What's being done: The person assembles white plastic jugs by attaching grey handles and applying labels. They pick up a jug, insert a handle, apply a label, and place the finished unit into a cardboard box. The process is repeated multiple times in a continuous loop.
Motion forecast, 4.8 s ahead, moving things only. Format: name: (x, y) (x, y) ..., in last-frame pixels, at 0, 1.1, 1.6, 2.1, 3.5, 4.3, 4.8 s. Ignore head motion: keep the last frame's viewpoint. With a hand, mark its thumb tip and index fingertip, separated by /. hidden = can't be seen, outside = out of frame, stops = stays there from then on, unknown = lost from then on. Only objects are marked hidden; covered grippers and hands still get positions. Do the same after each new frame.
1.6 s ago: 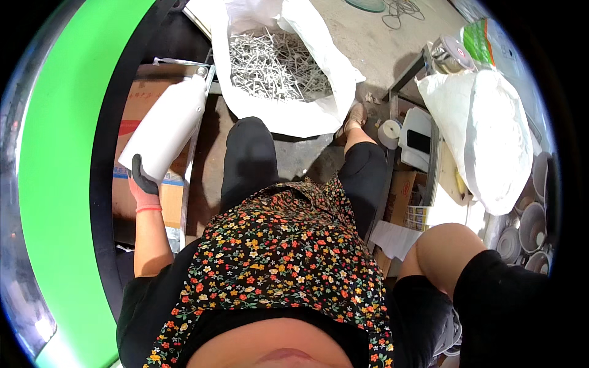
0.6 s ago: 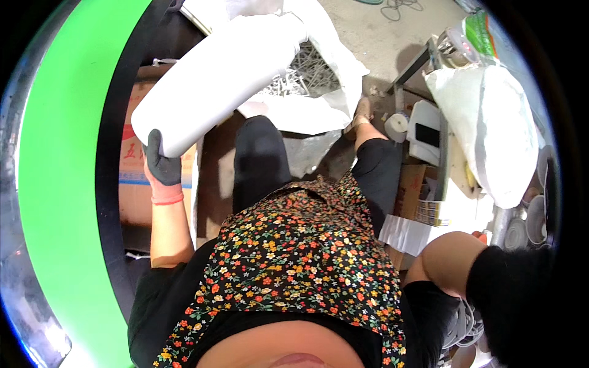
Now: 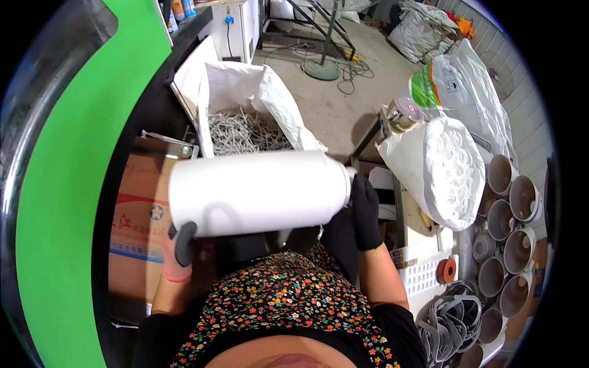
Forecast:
white plastic jug: (258, 192) (287, 133) (308, 233) (302, 230) (307, 236) (301, 237) (278, 178)
left hand: (189, 224)/(188, 201) (231, 170)/(210, 144) (298, 240)/(304, 190) (294, 241)/(291, 196) (315, 282)/(344, 247) (271, 185)/(268, 184) (259, 106)/(265, 110)
right hand: (354, 183)/(354, 172) (300, 135)/(311, 128) (320, 227)/(321, 214) (446, 182)/(444, 176) (327, 280)/(324, 275) (346, 284)/(343, 279) (395, 294)/(403, 293)

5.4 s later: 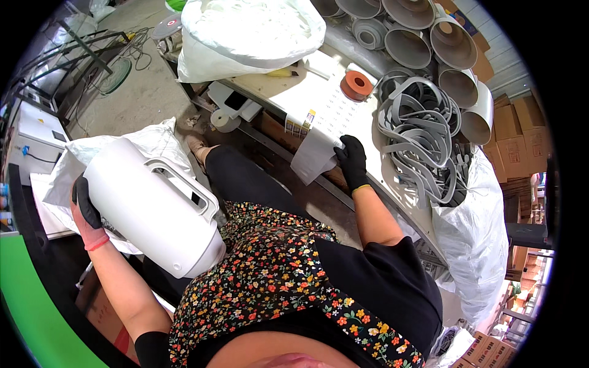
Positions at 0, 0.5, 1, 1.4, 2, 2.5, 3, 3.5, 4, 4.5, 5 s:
white plastic jug: (155, 208) (159, 205) (166, 193) (144, 222) (165, 178) (180, 204) (185, 194) (162, 209) (151, 233) (153, 232) (152, 226)
small white sticker: hidden (336, 147) (180, 125) (136, 162) hidden hidden hidden hidden hidden hidden hidden
gold and blue brand label: hidden hidden hidden hidden hidden hidden (308, 111) (295, 126) (144, 218) (146, 214) (148, 213)
left hand: (81, 181)/(88, 173) (86, 176)/(93, 167) (95, 159)/(100, 151) (75, 203)/(81, 195) (96, 195)/(92, 175) (110, 168)/(113, 154) (117, 153)/(117, 143) (95, 172)/(97, 164) (88, 195)/(81, 177) (121, 213)/(89, 182) (137, 229)/(93, 178)
right hand: (336, 149)/(341, 139) (337, 152)/(338, 145) (194, 121)/(181, 92) (135, 174)/(123, 139) (168, 154)/(153, 150) (293, 122)/(297, 109) (308, 114)/(311, 108) (294, 125)/(293, 123) (151, 206)/(140, 183) (153, 204)/(148, 178) (152, 202)/(135, 148)

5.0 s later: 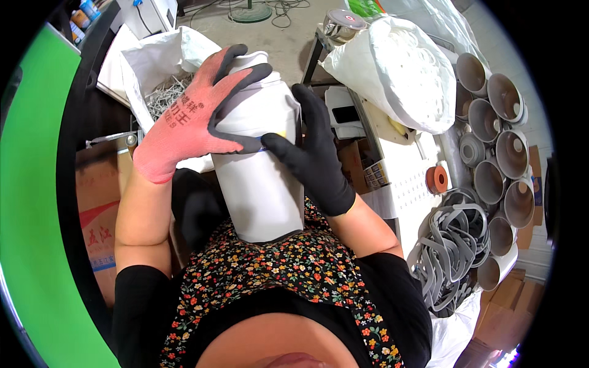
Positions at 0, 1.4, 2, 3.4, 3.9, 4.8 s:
white plastic jug: (259, 155) (244, 136) (279, 156) (252, 205) (269, 178) (258, 186)
grey curved handle: hidden (476, 203) (278, 149) (105, 42) (252, 55) (249, 38)
left hand: (239, 144)/(251, 68) (210, 125)/(191, 74) (252, 194)/(261, 133) (176, 182)/(206, 139) (209, 137)/(204, 107) (205, 134)/(214, 113)
right hand: (274, 136)/(304, 87) (457, 191)/(458, 195) (319, 210)/(312, 198) (319, 126)/(308, 98) (307, 121)/(292, 116) (323, 135)/(321, 117)

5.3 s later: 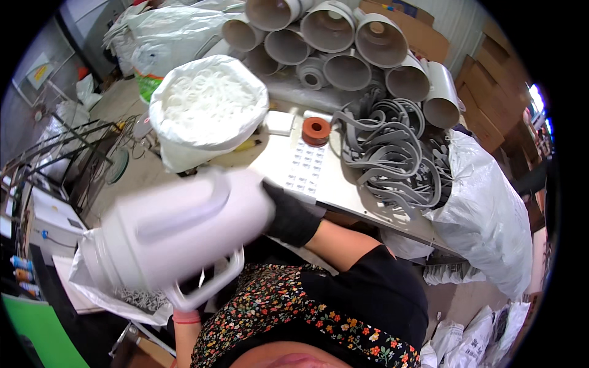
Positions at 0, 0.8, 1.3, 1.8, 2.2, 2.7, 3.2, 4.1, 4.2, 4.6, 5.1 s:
white plastic jug: (179, 235) (440, 63) (440, 69) stops
white plastic jug: hidden hidden hidden hidden hidden outside outside (159, 359) (164, 319) (190, 291) (168, 290)
grey curved handle: (189, 210) (413, 54) (414, 51) (414, 51) hidden hidden hidden hidden hidden hidden hidden
left hand: (171, 264)/(181, 252) (194, 266)/(200, 259) (188, 256)/(196, 247) (174, 272)/(181, 271) (157, 338)/(157, 329) outside outside outside outside/(160, 364) (172, 331)/(180, 316) (154, 326)/(153, 316)
right hand: (262, 181)/(241, 185) (433, 66)/(442, 57) (415, 75)/(421, 73) (357, 65)/(358, 55) (197, 202)/(187, 193) (218, 291)/(213, 292) (220, 281)/(213, 280) (180, 280)/(172, 269) (171, 256)/(163, 244) (191, 255)/(194, 244) (153, 272)/(148, 259)

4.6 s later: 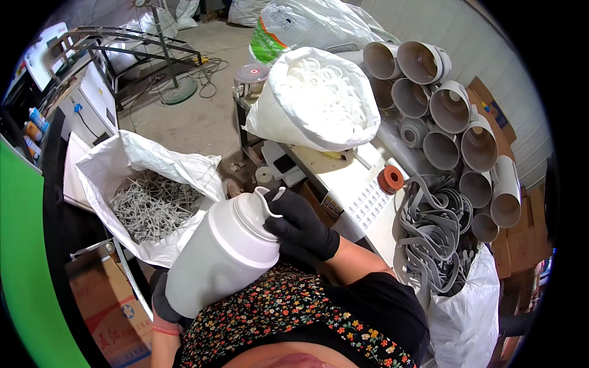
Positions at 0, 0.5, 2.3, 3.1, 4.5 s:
white plastic jug: (224, 253) (196, 239) (230, 262) (234, 258) (216, 224)
white plastic ring: hidden hidden (229, 264) (260, 269) hidden
left hand: (167, 277)/(184, 268) (145, 260)/(150, 250) (241, 279)/(219, 239) (259, 291)/(264, 253) (160, 165)/(164, 157)
right hand: (265, 224)/(272, 215) (215, 218)/(216, 201) (246, 279)/(232, 269) (270, 286)/(266, 284) (309, 185)/(310, 167)

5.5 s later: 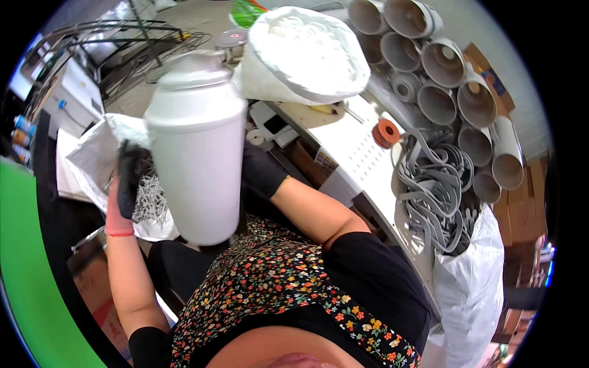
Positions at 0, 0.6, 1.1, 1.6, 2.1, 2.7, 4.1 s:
white plastic jug: (198, 152) (176, 216) (174, 219) (174, 215) (166, 220) (168, 219) (176, 217)
gold and blue brand label: hidden hidden hidden hidden hidden (335, 135) (186, 201)
strip of gold labels: (326, 161) (326, 161) (326, 161) (328, 157) (327, 156) (327, 151) (279, 169)
small flat white box: (360, 109) (351, 105) (354, 110) (349, 113) (348, 111) (359, 108) hidden
left hand: (125, 158)/(133, 144) (114, 162)/(136, 160) (109, 176)/(128, 167) (103, 173)/(121, 163) (96, 183)/(113, 169) (97, 181)/(112, 167) (124, 170)/(129, 162)
right hand: (228, 139)/(212, 139) (345, 111)/(350, 100) (350, 119)/(356, 95) (345, 131)/(344, 119) (347, 122)/(348, 115) (333, 137)/(341, 127) (198, 193)/(196, 189)

